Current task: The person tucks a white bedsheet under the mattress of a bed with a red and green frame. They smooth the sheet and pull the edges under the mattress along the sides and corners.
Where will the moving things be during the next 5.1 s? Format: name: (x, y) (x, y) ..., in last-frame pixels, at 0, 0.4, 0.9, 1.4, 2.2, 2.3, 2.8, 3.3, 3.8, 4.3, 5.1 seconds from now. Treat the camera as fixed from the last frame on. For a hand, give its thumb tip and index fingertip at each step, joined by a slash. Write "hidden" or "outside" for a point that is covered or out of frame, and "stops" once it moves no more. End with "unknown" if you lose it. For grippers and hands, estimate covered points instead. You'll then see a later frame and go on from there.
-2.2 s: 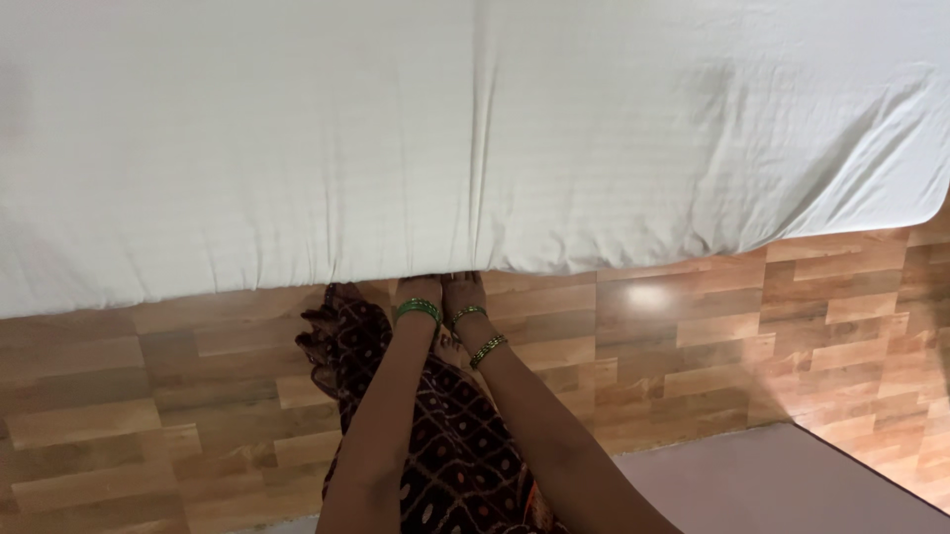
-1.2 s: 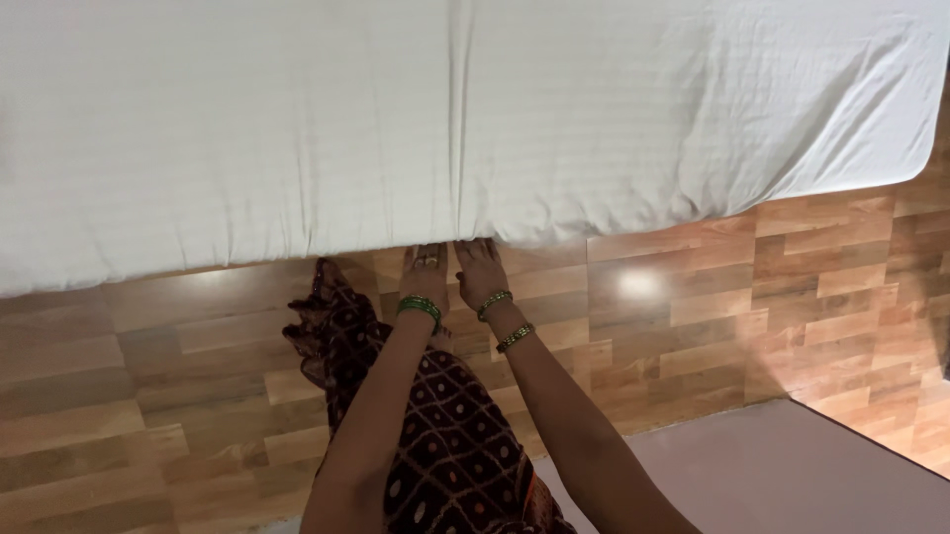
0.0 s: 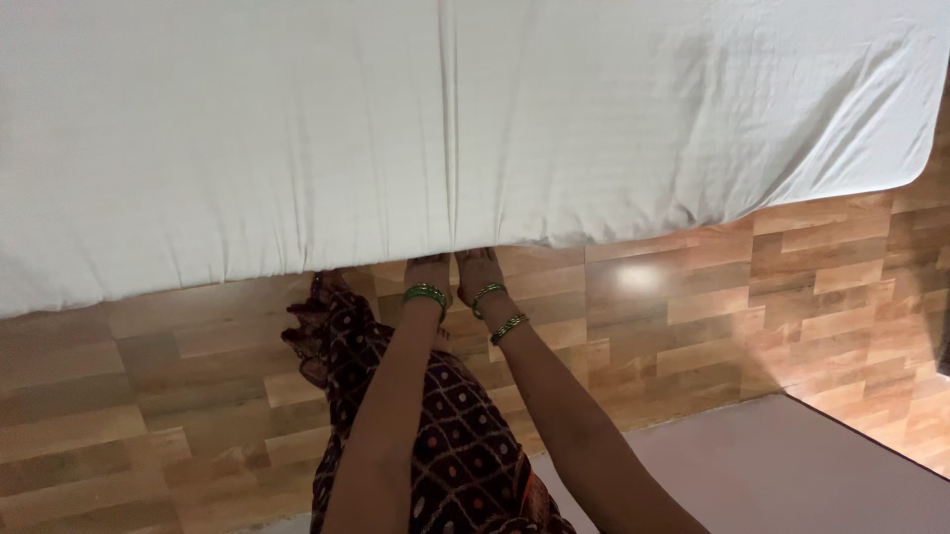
white bedsheet: (445, 122) (448, 128) (447, 116) (450, 123) (456, 134) (455, 130) (456, 131) (456, 139) (449, 134) (452, 145) (443, 141)
left hand: (440, 287)/(441, 245) (464, 293)/(462, 247) (471, 279)/(466, 259) (466, 276)/(466, 245) (491, 280)/(490, 243) (492, 278)/(489, 243) (491, 268)/(489, 244) (465, 290)/(464, 247) (465, 275)/(459, 258) (464, 274)/(462, 251) (445, 291)/(439, 251)
right hand: (463, 284)/(461, 240) (470, 281)/(474, 248) (482, 281)/(485, 241) (480, 282)/(484, 246) (496, 282)/(503, 243) (496, 277)/(503, 243) (498, 276)/(505, 248) (471, 288)/(479, 243) (477, 288)/(479, 248) (476, 274)/(480, 246) (451, 285)/(454, 248)

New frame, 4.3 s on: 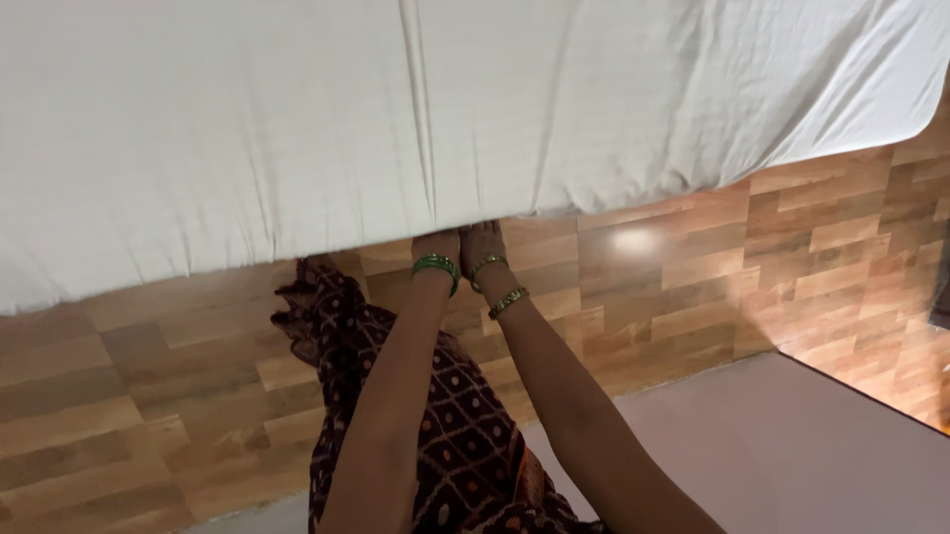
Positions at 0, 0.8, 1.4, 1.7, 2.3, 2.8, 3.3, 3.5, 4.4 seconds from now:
white bedsheet: (430, 111) (420, 108) (421, 105) (415, 111) (409, 102) (412, 99) (406, 106) (400, 108) (398, 99)
left hand: (450, 250)/(447, 225) (431, 269)/(423, 227) (432, 252)/(426, 221) (419, 285)/(419, 231) (405, 275)/(397, 235) (391, 259)/(384, 239) (382, 285)/(368, 236) (362, 282)/(356, 241) (367, 274)/(360, 244)
right hand: (463, 248)/(466, 219) (438, 261)/(439, 222) (441, 265)/(442, 224) (442, 264)/(440, 221) (410, 270)/(407, 227) (415, 274)/(414, 234) (389, 274)/(381, 228) (372, 283)/(373, 237) (382, 281)/(376, 230)

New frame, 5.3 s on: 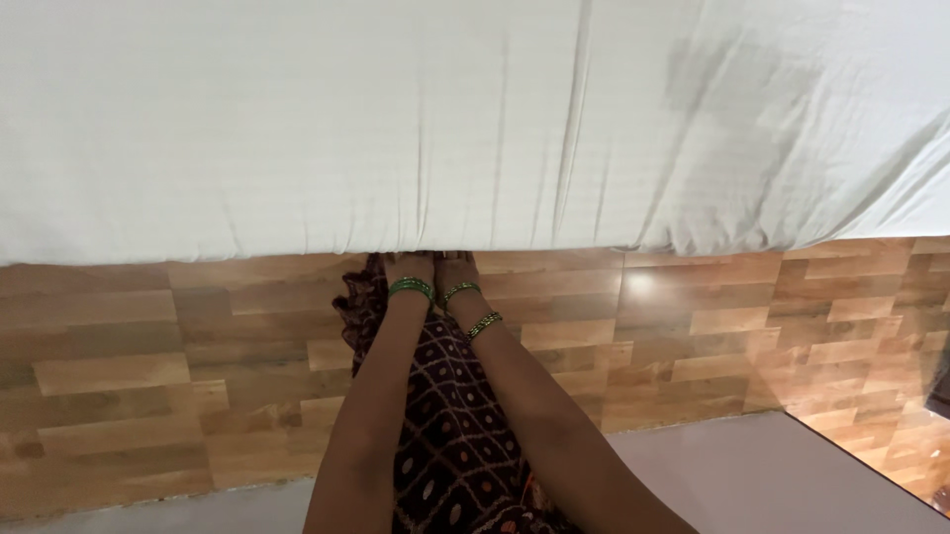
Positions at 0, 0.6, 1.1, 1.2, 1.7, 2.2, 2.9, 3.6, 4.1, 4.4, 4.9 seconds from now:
white bedsheet: (490, 125) (492, 127) (483, 126) (482, 123) (482, 121) (477, 121) (470, 113) (485, 131) (474, 133) (460, 124) (450, 84)
left hand: (423, 273)/(422, 246) (427, 284)/(424, 242) (409, 272)/(403, 245) (407, 268)/(404, 245) (404, 270)/(400, 261) (398, 295)/(385, 245) (392, 269)/(389, 251) (402, 290)/(384, 239) (389, 169)/(370, 133) (364, 108)/(299, 76) (359, 118)/(299, 89)
right hand: (436, 287)/(439, 244) (446, 285)/(441, 238) (417, 287)/(416, 240) (422, 291)/(421, 246) (425, 288)/(422, 243) (410, 297)/(414, 241) (406, 283)/(408, 241) (420, 298)/(410, 244) (482, 166)/(495, 145) (510, 109)/(554, 84) (544, 113)/(595, 107)

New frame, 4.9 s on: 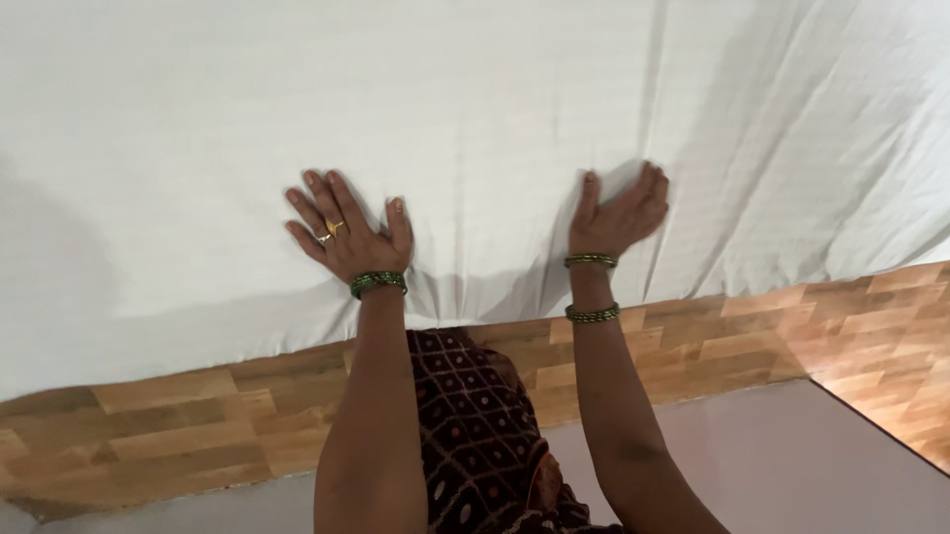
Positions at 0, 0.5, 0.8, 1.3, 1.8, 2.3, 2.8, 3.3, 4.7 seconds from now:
white bedsheet: (490, 151) (500, 185) (497, 201) (497, 199) (497, 196) (502, 199) (497, 202) (490, 197) (516, 165)
left hand: (392, 197)/(325, 173) (389, 196)/(323, 171) (390, 192)/(321, 166) (391, 191)/(323, 166) (392, 192)/(323, 167) (392, 190)/(323, 164) (425, 212)/(359, 166) (382, 252)/(316, 215) (496, 219)/(459, 174)
right hand: (595, 172)/(652, 164) (729, 203)/(729, 215) (635, 205)/(641, 211) (659, 211)/(665, 217) (561, 239)/(568, 237) (574, 238)/(592, 210) (567, 232)/(597, 201) (564, 232)/(593, 201) (558, 235)/(587, 205)

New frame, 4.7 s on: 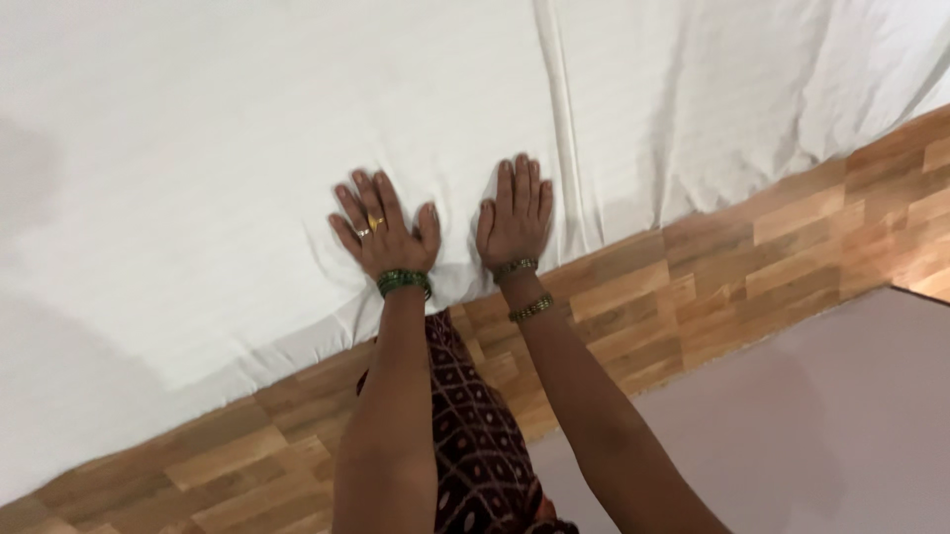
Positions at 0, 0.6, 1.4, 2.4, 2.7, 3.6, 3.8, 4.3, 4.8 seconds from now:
white bedsheet: (423, 145) (432, 137) (456, 120) (455, 141) (456, 133) (415, 189) (420, 242) (409, 229) (408, 263)
left hand: (424, 204)/(374, 172) (422, 209)/(374, 180) (421, 209)/(373, 179) (447, 215)/(394, 176) (492, 257)/(460, 186) (458, 272)/(469, 261) (438, 298)/(451, 295) (417, 293)/(426, 289) (407, 307)/(414, 304)
right hand: (490, 201)/(508, 162) (608, 143)/(605, 138) (608, 126)/(609, 129) (612, 118)/(613, 118) (620, 108)/(622, 108) (553, 183)/(572, 158) (469, 276)/(474, 256) (479, 274)/(476, 278) (452, 297)/(457, 293)

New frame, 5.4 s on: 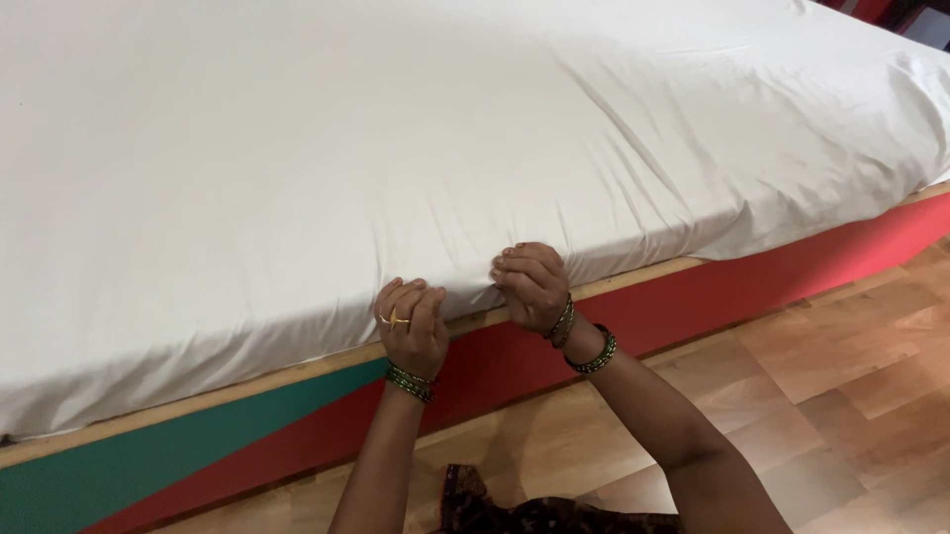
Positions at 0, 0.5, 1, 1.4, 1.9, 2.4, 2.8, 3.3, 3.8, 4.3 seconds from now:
white bedsheet: (468, 145) (461, 157) (438, 149) (408, 151) (388, 167) (393, 151) (429, 132) (420, 153) (417, 170) (446, 164)
left hand: (438, 295)/(439, 292) (439, 287)/(449, 271) (435, 299)/(440, 281) (402, 307)/(407, 287) (382, 303)/(383, 279) (366, 302)/(371, 296) (371, 302)/(368, 287) (411, 298)/(421, 294) (422, 301)/(421, 294) (482, 282)/(491, 266)
right hand: (497, 273)/(498, 276) (466, 277)/(455, 264) (456, 291)/(458, 263) (419, 298)/(421, 289) (431, 285)/(435, 285) (406, 294)/(418, 295) (408, 303)/(411, 283) (445, 286)/(445, 279) (454, 287)/(457, 282) (504, 268)/(505, 256)

